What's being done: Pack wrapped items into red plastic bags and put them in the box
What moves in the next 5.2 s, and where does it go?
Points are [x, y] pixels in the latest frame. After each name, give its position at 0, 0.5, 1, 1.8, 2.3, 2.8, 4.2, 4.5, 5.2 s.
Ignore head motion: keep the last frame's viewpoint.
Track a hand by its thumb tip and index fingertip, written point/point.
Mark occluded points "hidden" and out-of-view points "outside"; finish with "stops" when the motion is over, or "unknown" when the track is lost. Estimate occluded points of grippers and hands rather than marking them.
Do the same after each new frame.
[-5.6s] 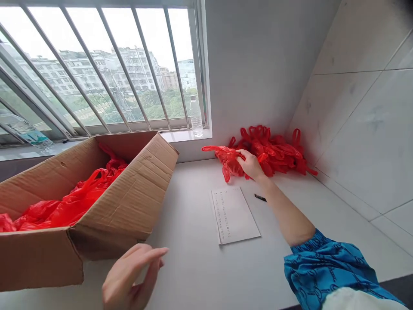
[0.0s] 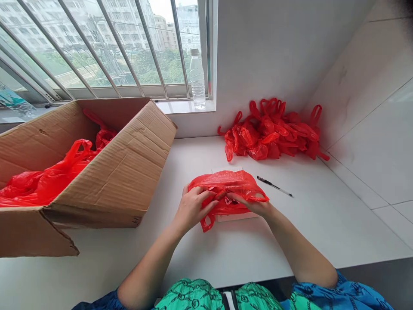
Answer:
red plastic bag: [226, 191] [228, 192] [228, 193] [227, 193] [232, 190] [236, 191] [237, 190] [237, 190] [231, 195]
left hand: [217, 201]/[215, 196] [211, 191]/[213, 190] [209, 189]/[206, 196] [210, 191]/[208, 198] [212, 196]/[216, 186] [220, 204]/[215, 185] [192, 220]/[209, 206] [205, 220]/[221, 215] [223, 148]/[224, 159]

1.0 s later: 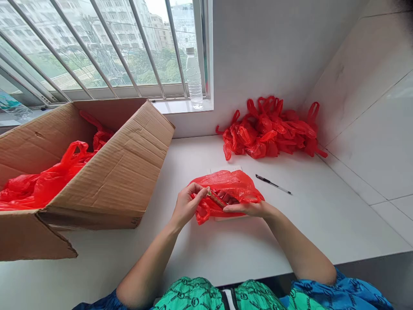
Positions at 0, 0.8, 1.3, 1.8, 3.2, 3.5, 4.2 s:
red plastic bag: [226, 192] [225, 192] [230, 190] [234, 190] [235, 189] [235, 189] [228, 194]
left hand: [207, 189]/[205, 196] [208, 190]/[206, 198] [210, 196]/[214, 185] [218, 203]/[213, 185] [190, 220]/[206, 205] [203, 220]/[219, 214] [219, 147]/[220, 158]
right hand: [225, 210]/[220, 202] [222, 205]/[223, 210] [235, 196]/[230, 202] [257, 183]/[241, 193] [287, 206]/[293, 217] [280, 187]/[288, 178] [214, 182]/[218, 149]

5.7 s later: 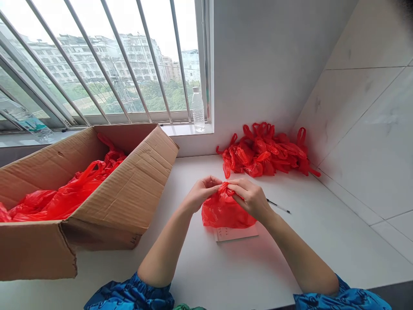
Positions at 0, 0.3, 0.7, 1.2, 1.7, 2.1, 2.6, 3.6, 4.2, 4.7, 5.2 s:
red plastic bag: [226, 209] [229, 213] [231, 205] [232, 211] [231, 214] [231, 216] [231, 242] [102, 158] hidden hidden hidden
left hand: [225, 186]/[223, 186] [230, 190]/[230, 191] [205, 188]/[205, 184] [235, 201]/[233, 185] [231, 210]/[230, 197] [231, 212]/[230, 199] [238, 241]/[236, 216] [107, 137]/[105, 142] [142, 176]/[135, 173] [211, 226]/[214, 232] [212, 222]/[215, 228]
right hand: [233, 192]/[224, 188] [234, 197]/[225, 194] [266, 199]/[256, 200] [232, 208]/[233, 181] [229, 218]/[227, 195] [229, 219]/[227, 197] [237, 226]/[235, 228] [229, 224]/[231, 231] [227, 214]/[229, 222] [218, 180]/[218, 172] [234, 155]/[233, 157]

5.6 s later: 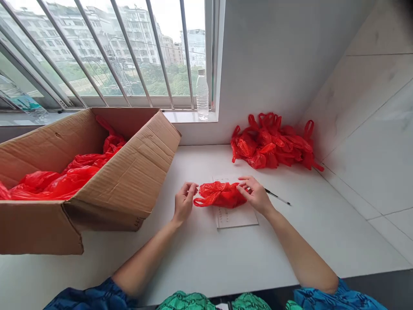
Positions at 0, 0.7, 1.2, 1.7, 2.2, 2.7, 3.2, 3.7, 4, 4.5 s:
red plastic bag: [221, 195] [222, 199] [220, 193] [224, 194] [223, 193] [227, 193] [223, 204] [224, 197] [220, 203] [221, 202]
left hand: [196, 185]/[199, 188] [217, 190]/[219, 194] [202, 181]/[204, 183] [213, 190]/[216, 188] [205, 184]/[208, 180] [206, 188]/[202, 176] [203, 208]/[205, 216] [231, 220]/[224, 223] [223, 215]/[210, 226] [211, 216]/[204, 207]
right hand: [239, 187]/[239, 189] [232, 193]/[232, 193] [245, 188]/[245, 191] [239, 190]/[239, 194] [247, 184]/[246, 187] [258, 185]/[260, 188] [229, 193]/[236, 192] [233, 201]/[226, 202] [235, 205]/[233, 191] [233, 206]/[235, 189]

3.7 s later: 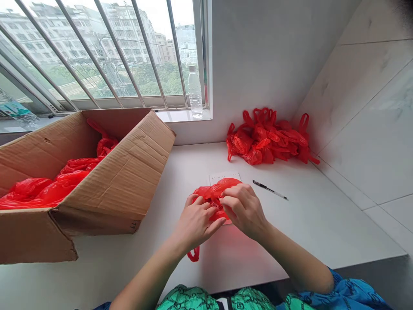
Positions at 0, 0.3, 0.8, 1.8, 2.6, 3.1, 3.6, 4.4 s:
left hand: [226, 219]/[219, 222] [219, 214]/[206, 226] [207, 215]/[200, 207] [210, 204]/[208, 188] [201, 197]/[204, 198] [206, 203]/[208, 192] [208, 201]/[214, 193] [184, 221]/[186, 203]
right hand: [227, 200]/[220, 202] [231, 203]/[229, 189] [229, 205]/[231, 188] [234, 194]/[236, 191] [233, 187]/[238, 192] [236, 184]/[238, 191] [239, 183]/[243, 193] [256, 179]/[259, 181]

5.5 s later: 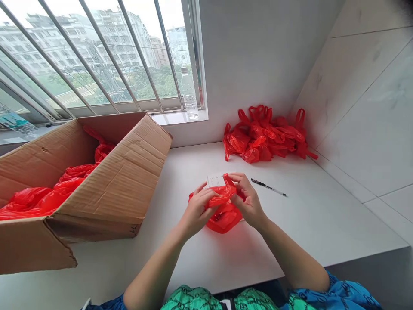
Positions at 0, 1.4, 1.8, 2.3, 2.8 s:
red plastic bag: [222, 211] [219, 213] [212, 202] [212, 208] [214, 206]
left hand: [221, 202]/[225, 200] [216, 195]/[220, 194] [185, 186]/[185, 184] [190, 201]/[181, 185] [213, 201]/[213, 186]
right hand: [232, 190]/[226, 181] [224, 199]/[226, 203] [242, 210]/[251, 209] [235, 203]/[232, 188] [217, 209]/[214, 187]

